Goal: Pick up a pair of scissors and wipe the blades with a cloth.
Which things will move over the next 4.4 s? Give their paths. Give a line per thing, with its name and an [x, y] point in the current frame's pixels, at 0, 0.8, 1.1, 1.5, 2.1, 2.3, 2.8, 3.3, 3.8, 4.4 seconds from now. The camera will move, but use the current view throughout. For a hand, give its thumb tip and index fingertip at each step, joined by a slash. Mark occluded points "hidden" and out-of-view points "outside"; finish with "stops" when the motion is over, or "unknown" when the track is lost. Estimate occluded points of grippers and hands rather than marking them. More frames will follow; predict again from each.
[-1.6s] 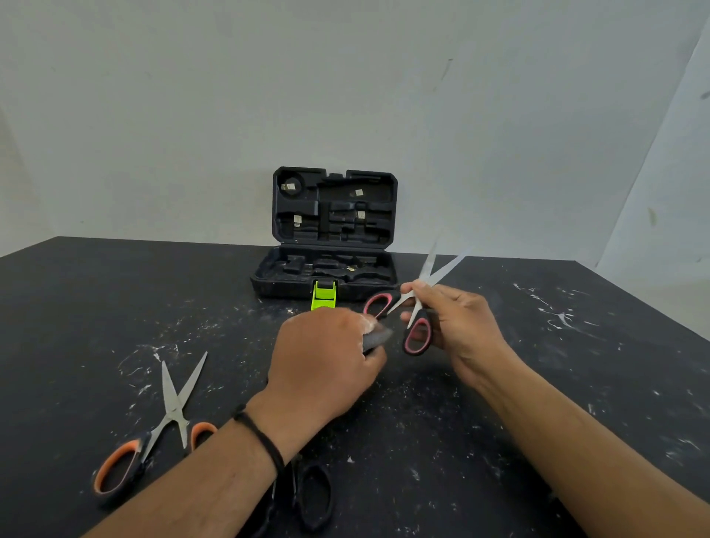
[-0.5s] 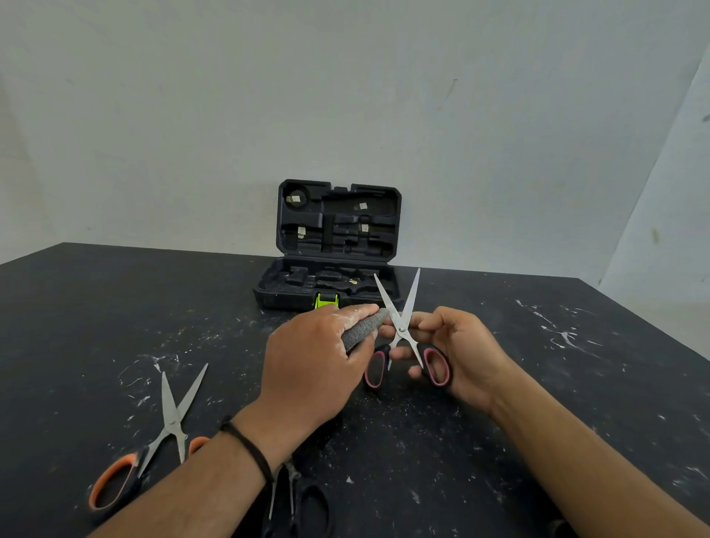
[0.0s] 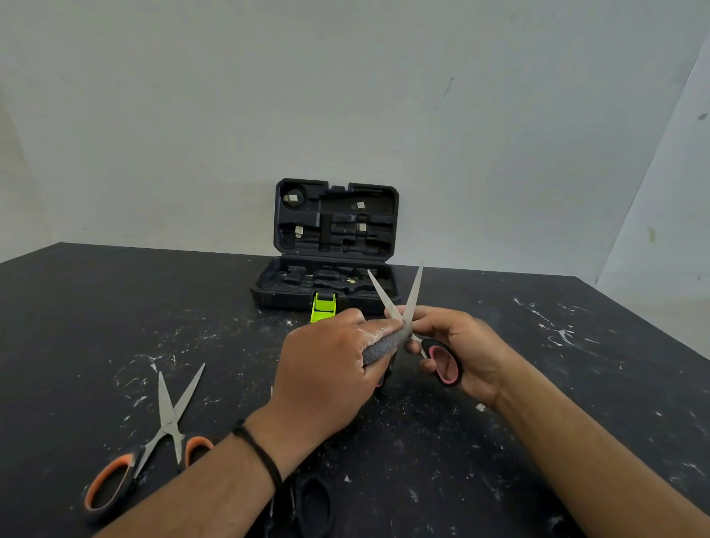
pink and black handled scissors: [408, 323] [390, 324] [389, 331] [389, 329] [383, 312] [383, 317] [378, 320] [381, 320] [379, 320] [393, 304]
dark grey cloth: [383, 345] [364, 323] [336, 302] [356, 316] [360, 315] [327, 297] [335, 302] [336, 302] [345, 306] [369, 326]
left hand: [393, 341]/[399, 316] [377, 317]/[372, 297] [349, 294]/[343, 278] [366, 307]/[362, 293] [370, 310]/[365, 290] [341, 289]/[332, 274] [348, 292]/[341, 288] [350, 290]/[345, 287] [357, 295]/[353, 288] [386, 323]/[389, 306]
right hand: [410, 329]/[381, 320] [391, 327]/[383, 321] [391, 334]/[387, 327] [391, 331]/[388, 325] [391, 312]/[387, 311] [387, 316]/[385, 315] [382, 321]/[378, 320] [386, 320]/[382, 318] [384, 320]/[381, 318] [398, 312]/[388, 306]

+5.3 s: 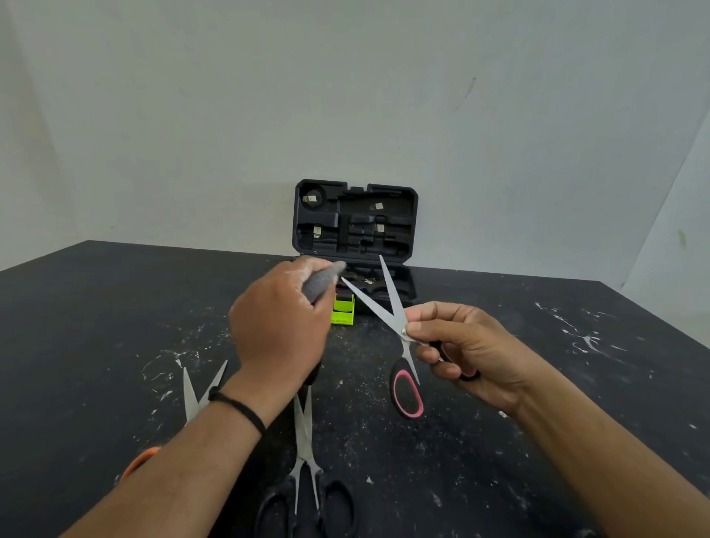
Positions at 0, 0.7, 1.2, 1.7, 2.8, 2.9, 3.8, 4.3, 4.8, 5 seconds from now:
pink and black handled scissors: [403, 329] [400, 324] [395, 338] [411, 332] [411, 304] [417, 318] [420, 319] [433, 308] [404, 292] [382, 266]
dark grey cloth: [321, 282] [320, 280] [355, 290] [387, 322] [396, 332] [405, 352] [406, 345] [385, 349] [353, 411] [357, 389]
left hand: [332, 269]/[333, 263] [335, 264]/[333, 261] [372, 277]/[375, 265] [406, 306]/[410, 296] [418, 323]/[418, 308] [424, 345]/[424, 334] [419, 339]/[426, 326] [387, 306]/[376, 355] [399, 312]/[402, 317] [380, 292]/[389, 311]
right hand: [407, 334]/[395, 324] [404, 324]/[398, 320] [398, 341]/[390, 337] [412, 327]/[403, 322] [429, 291]/[409, 310] [430, 292]/[412, 310] [418, 304]/[412, 315] [442, 278]/[422, 296] [459, 278]/[410, 300] [429, 317]/[388, 316]

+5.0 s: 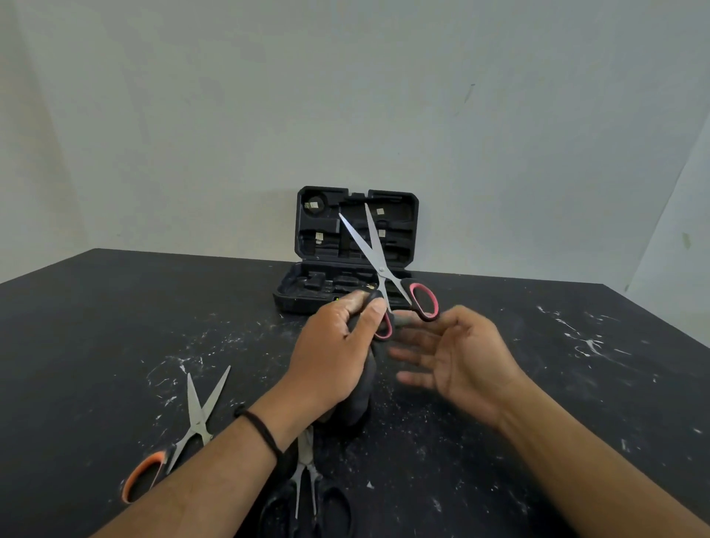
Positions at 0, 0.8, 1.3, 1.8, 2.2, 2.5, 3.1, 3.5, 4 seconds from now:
pink and black handled scissors: [382, 272] [368, 269] [379, 273] [366, 282] [350, 294] [356, 300] [361, 310] [368, 316] [369, 316]
dark grey cloth: [357, 394] [439, 370] [427, 387] [417, 382] [390, 392] [470, 376] [468, 346] [456, 366] [438, 367]
left hand: [379, 297]/[389, 316] [357, 291]/[368, 321] [359, 289]/[371, 321] [359, 290]/[368, 318] [365, 307]/[383, 317] [351, 319]/[383, 313] [361, 313]/[385, 322] [369, 322]/[388, 331] [372, 316]/[390, 324]
right hand: [429, 322]/[389, 321] [438, 281]/[434, 295] [405, 313]/[418, 316] [404, 310]/[410, 319] [372, 336]/[380, 325] [459, 323]/[452, 336] [484, 278]/[472, 287] [436, 314]/[445, 312] [416, 323]/[408, 312]

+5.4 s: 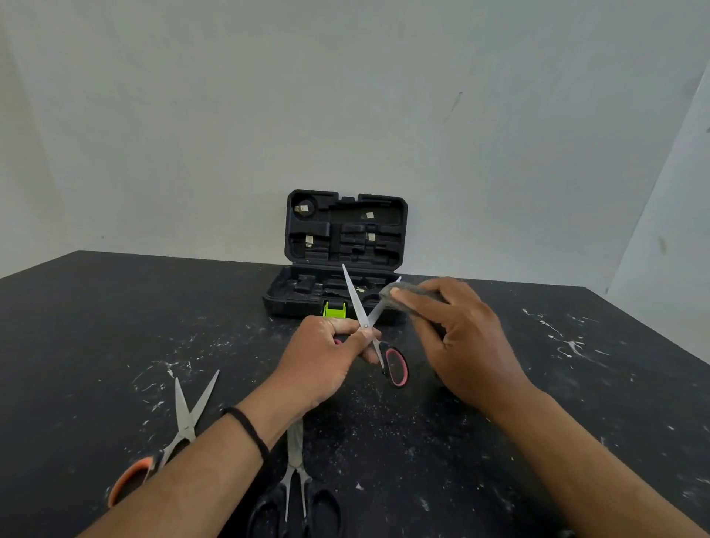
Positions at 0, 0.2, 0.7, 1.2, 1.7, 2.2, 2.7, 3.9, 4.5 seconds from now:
dark grey cloth: [415, 300] [387, 311] [387, 316] [387, 316] [386, 311] [420, 293] [459, 360] [409, 355] [418, 351]
left hand: [370, 326]/[378, 352] [372, 324]/[377, 355] [370, 325]/[375, 356] [373, 324]/[377, 356] [367, 323]/[372, 351] [373, 315]/[373, 338] [364, 319]/[377, 340] [349, 320]/[371, 327] [349, 318]/[353, 347]
right hand: [415, 313]/[397, 288] [392, 326]/[373, 302] [388, 329]/[368, 305] [386, 329]/[366, 304] [385, 318]/[369, 296] [414, 303]/[401, 273] [447, 295]/[437, 265] [389, 344]/[367, 342] [402, 340]/[389, 347]

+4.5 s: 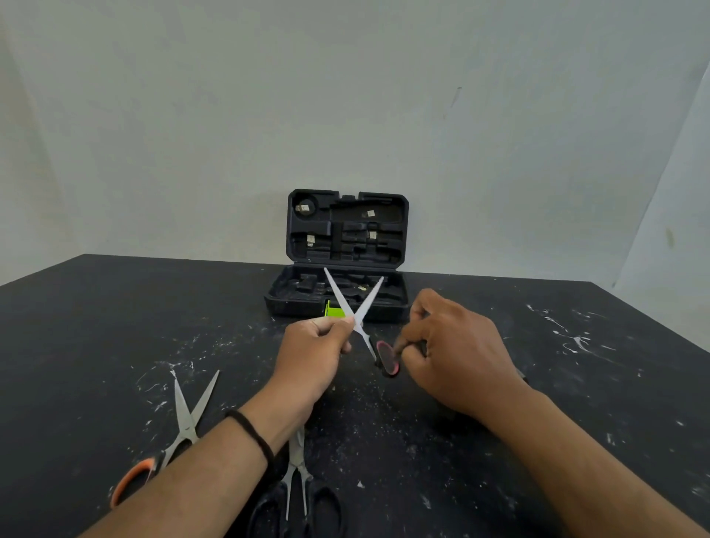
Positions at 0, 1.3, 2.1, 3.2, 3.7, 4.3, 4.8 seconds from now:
pink and black handled scissors: [356, 322] [348, 312] [341, 303] [341, 305] [335, 304] [334, 308] [364, 311]
dark grey cloth: [419, 348] [400, 379] [404, 399] [399, 403] [403, 419] [408, 402] [405, 404]
left hand: [349, 316]/[354, 345] [344, 307]/[356, 313] [336, 301]/[348, 304] [336, 306]/[345, 306] [331, 302]/[343, 303] [331, 305]/[343, 315] [357, 308]/[370, 331]
right hand: [403, 337]/[390, 344] [395, 324]/[378, 302] [383, 333]/[356, 315] [376, 338]/[349, 320] [368, 355]/[343, 354] [387, 337]/[367, 328] [388, 330]/[373, 315]

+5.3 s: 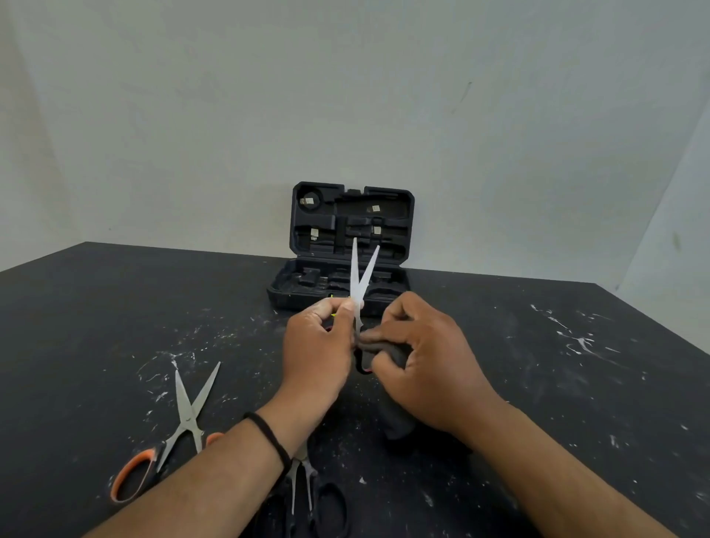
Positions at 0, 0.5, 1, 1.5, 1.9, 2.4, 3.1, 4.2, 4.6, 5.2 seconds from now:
pink and black handled scissors: [357, 302] [345, 306] [348, 313] [353, 314] [349, 311] [349, 310] [340, 310] [346, 313] [353, 310] [362, 311]
dark grey cloth: [396, 413] [407, 402] [389, 398] [389, 391] [407, 366] [403, 363] [389, 383] [382, 391] [384, 405] [387, 406]
left hand: [345, 300]/[362, 313] [338, 294]/[352, 314] [345, 304]/[355, 317] [350, 312]/[358, 319] [341, 309]/[365, 315] [342, 308]/[364, 316] [335, 306]/[347, 315] [341, 310]/[356, 318] [349, 305]/[363, 314] [355, 304]/[368, 321]
right hand: [376, 344]/[355, 334] [404, 327]/[388, 315] [377, 328]/[364, 308] [382, 328]/[370, 305] [409, 306]/[399, 281] [412, 302]/[409, 271] [387, 316]/[378, 292] [382, 323]/[373, 299] [378, 328]/[361, 308] [375, 337]/[351, 319]

